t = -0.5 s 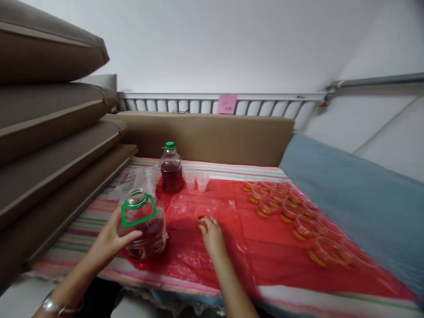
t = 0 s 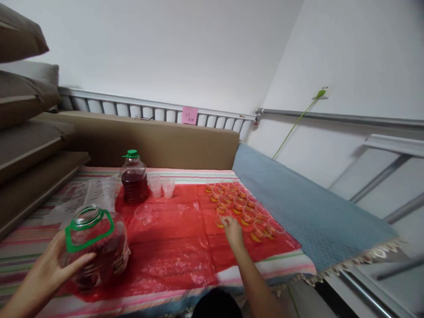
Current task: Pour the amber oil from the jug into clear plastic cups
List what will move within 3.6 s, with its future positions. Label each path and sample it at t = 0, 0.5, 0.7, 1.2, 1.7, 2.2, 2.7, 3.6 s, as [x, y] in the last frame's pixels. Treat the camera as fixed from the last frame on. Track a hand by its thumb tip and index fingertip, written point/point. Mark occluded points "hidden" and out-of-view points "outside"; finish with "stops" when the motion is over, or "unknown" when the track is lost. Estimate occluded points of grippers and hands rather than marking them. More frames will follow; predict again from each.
clear plastic cup: [143, 216] [143, 216] [143, 216] [143, 216] [162, 222] [169, 224] stops
right hand: [224, 220]/[220, 221] [232, 218]/[231, 216] [232, 216]/[233, 210] [157, 224]/[155, 216] [164, 227]/[163, 230] [178, 230]/[178, 218] [230, 219]/[234, 212] [230, 216]/[230, 211]

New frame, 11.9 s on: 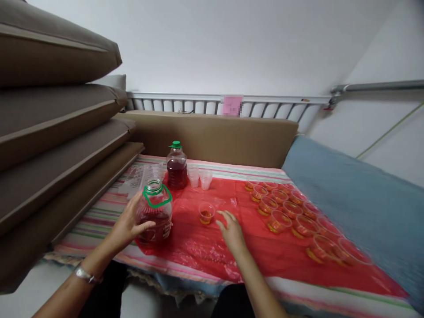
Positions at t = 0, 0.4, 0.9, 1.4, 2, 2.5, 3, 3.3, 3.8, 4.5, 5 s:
open oil jug with green handle: [154, 216] [153, 219] [154, 219] [152, 219] [151, 211] [147, 205] [146, 208] [147, 206] stops
clear plastic cup: [206, 213] [214, 218] [290, 242] [295, 246] [287, 241] stops
clear plastic cup: hidden hidden hidden hidden hidden [189, 179] [189, 186] [190, 185] [185, 188] [181, 210] [181, 210]
clear plastic cup: hidden hidden hidden hidden hidden hidden hidden hidden hidden [202, 188] [200, 177]
left hand: [153, 218]/[146, 191] [152, 217]/[145, 191] [152, 216]/[145, 190] [153, 218]/[144, 192] [153, 219]/[138, 194] stops
right hand: [218, 219]/[215, 213] [220, 220]/[216, 223] [294, 247]/[290, 249] [305, 253]/[301, 249] [213, 197]/[210, 192] [205, 183]/[206, 184] [205, 189]/[207, 191] [206, 186]/[208, 188] [208, 193]/[211, 199] [204, 191]/[202, 188] [202, 178]/[202, 179]

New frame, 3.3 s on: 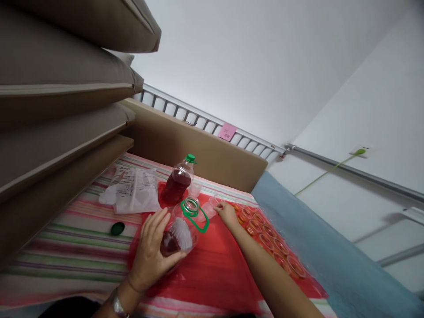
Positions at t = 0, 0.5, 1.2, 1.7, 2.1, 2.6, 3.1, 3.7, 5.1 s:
clear plastic cup: [211, 207] [228, 215] [223, 240] stops
clear plastic cup: hidden hidden [208, 206] [215, 197] hidden hidden hidden hidden hidden
right hand: [214, 206]/[215, 209] [230, 218]/[227, 223] [211, 211]/[207, 207] [217, 199]/[215, 199] unknown

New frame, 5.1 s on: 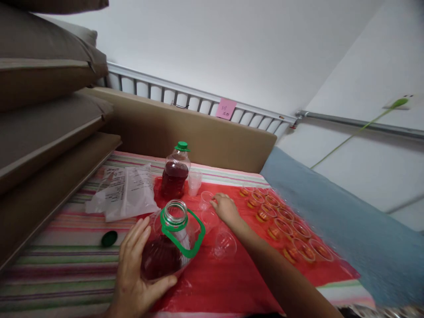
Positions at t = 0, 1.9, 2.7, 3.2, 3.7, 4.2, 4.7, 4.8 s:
open oil jug with green handle: [166, 246] [166, 245] [167, 261] [165, 271] [165, 265] [168, 265] [169, 257] [170, 258]
clear plastic cup: [225, 246] [225, 246] [232, 254] [225, 253] stops
clear plastic cup: hidden [230, 223] [230, 223] [224, 222] [218, 220] [225, 222] [233, 225] [233, 225]
clear plastic cup: [207, 201] [200, 203] stops
right hand: [212, 201]/[213, 199] [197, 243]/[190, 239] [234, 261]/[231, 259] [231, 246]/[221, 234] [217, 227]/[213, 224] [215, 224]/[213, 224] [202, 204]/[199, 206] [203, 206]/[199, 208]

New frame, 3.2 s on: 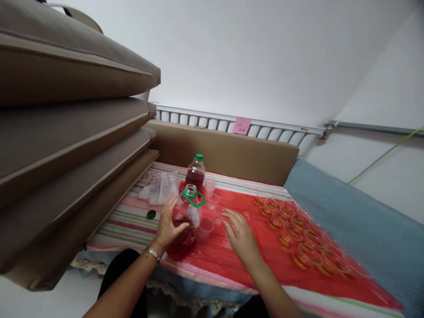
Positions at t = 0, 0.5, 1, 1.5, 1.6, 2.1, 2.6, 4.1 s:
open oil jug with green handle: [184, 223] [185, 220] [186, 220] [187, 216] [187, 216] [186, 219] [186, 227] [168, 236]
clear plastic cup: [213, 201] [213, 201] [213, 201] [212, 201] [211, 201] hidden hidden [224, 203]
left hand: [187, 221]/[177, 199] [187, 222]/[178, 200] [188, 222]/[178, 199] [188, 224]/[178, 199] [188, 224]/[178, 199] [189, 225]/[179, 200] [164, 221]/[165, 217] [131, 238]/[133, 238]
right hand: [225, 220]/[221, 214] [224, 219]/[222, 216] [222, 215]/[222, 216] [215, 202]/[213, 203] [215, 203]/[213, 205] [207, 199]/[202, 196] [204, 214]/[205, 222] [203, 230]/[198, 239]

